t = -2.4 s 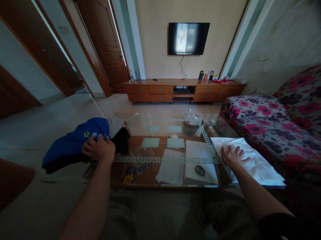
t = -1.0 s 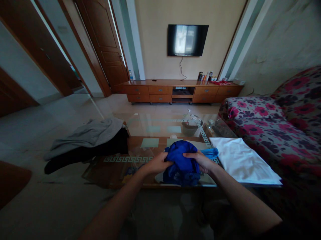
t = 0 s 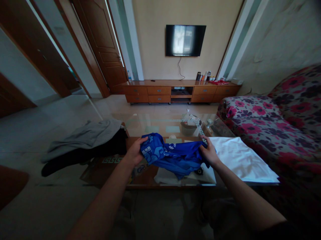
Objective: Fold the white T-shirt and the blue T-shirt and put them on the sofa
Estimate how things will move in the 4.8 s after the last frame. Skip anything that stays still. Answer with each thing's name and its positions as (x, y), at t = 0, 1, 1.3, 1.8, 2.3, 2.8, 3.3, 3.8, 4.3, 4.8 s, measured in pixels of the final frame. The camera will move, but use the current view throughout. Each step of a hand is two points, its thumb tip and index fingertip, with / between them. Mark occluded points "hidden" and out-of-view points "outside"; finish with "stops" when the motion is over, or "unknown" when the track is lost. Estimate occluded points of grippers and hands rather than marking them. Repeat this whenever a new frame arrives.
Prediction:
blue T-shirt: (174, 157) (169, 160) (170, 160) (168, 162) (170, 159) (169, 159) (176, 160) hidden (171, 208) (169, 153)
right hand: (199, 144)/(200, 139) (189, 151)/(188, 151) (191, 145)/(190, 147) (196, 161)/(193, 156) (209, 150)/(206, 146) (221, 148)/(217, 138) outside unknown

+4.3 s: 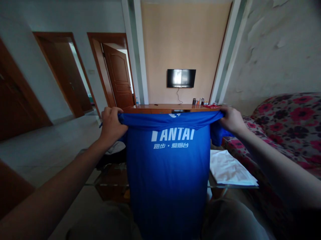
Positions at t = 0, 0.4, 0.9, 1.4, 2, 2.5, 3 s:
blue T-shirt: (169, 167) (169, 154) (168, 162) stops
left hand: (126, 122)/(124, 113) (140, 127)/(140, 125) (146, 134)/(146, 135) (147, 136)/(146, 137) (158, 140)/(157, 142) (156, 139)/(154, 137) (156, 150)/(155, 147)
right hand: (220, 116)/(214, 113) (198, 126)/(198, 124) (190, 134)/(190, 134) (186, 137)/(186, 138) (177, 139)/(176, 139) (177, 139)/(178, 137) (178, 147)/(179, 144)

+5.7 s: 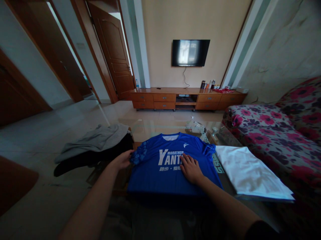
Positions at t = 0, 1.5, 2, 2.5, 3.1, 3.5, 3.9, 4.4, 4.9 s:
left hand: (135, 152)/(136, 152) (132, 153)/(131, 153) (132, 155)/(132, 155) (131, 155)/(130, 148) (130, 155)/(129, 151) (129, 156)/(130, 154) (126, 154)/(121, 146) (151, 155)/(157, 143) (136, 167)/(137, 162)
right hand: (181, 165)/(180, 157) (181, 165)/(180, 157) (181, 165)/(180, 157) (180, 162)/(180, 156) (151, 146)/(153, 140) (152, 144)/(154, 138) (153, 144)/(154, 137) (159, 141)/(158, 141) (157, 150)/(160, 145)

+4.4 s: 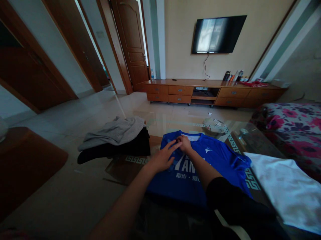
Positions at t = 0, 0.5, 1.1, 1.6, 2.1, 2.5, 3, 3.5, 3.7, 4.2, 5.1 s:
left hand: (173, 157)/(180, 145) (154, 167)/(155, 161) (150, 167)/(153, 162) (162, 156)/(164, 150) (170, 161)/(170, 151) unknown
right hand: (179, 140)/(176, 140) (175, 150)/(178, 144) (174, 149)/(177, 146) (176, 149)/(177, 145) (239, 154)/(242, 149) (247, 161)/(245, 157) (242, 156)/(249, 152) (252, 152)/(251, 152) (248, 151)/(250, 150) (215, 161)/(214, 158) (237, 173)/(232, 170)

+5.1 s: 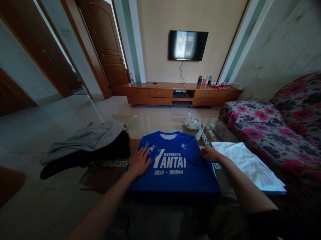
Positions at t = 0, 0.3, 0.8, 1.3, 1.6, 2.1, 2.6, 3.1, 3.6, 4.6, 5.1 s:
blue T-shirt: (170, 171) (169, 171) (170, 171) (170, 171) (170, 172) (170, 172) (170, 172) (170, 172) (171, 178) (171, 180) (169, 174)
right hand: (204, 158)/(201, 157) (209, 166)/(202, 165) (206, 168)/(203, 164) (192, 151)/(193, 143) (189, 150)/(191, 143) (190, 146)/(194, 140) (191, 158)/(192, 149) (191, 159)/(193, 149) (212, 160)/(210, 156) (199, 152)/(198, 148) (196, 138)/(198, 138)

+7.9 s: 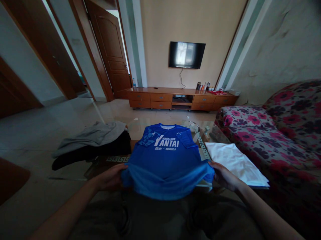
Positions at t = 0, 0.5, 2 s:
blue T-shirt: (167, 162) (167, 151) (166, 149)
left hand: (129, 169)/(132, 170) (136, 164)/(134, 154) (120, 149)/(122, 151)
right hand: (209, 166)/(203, 165) (205, 168)/(202, 157) (218, 157)/(218, 161)

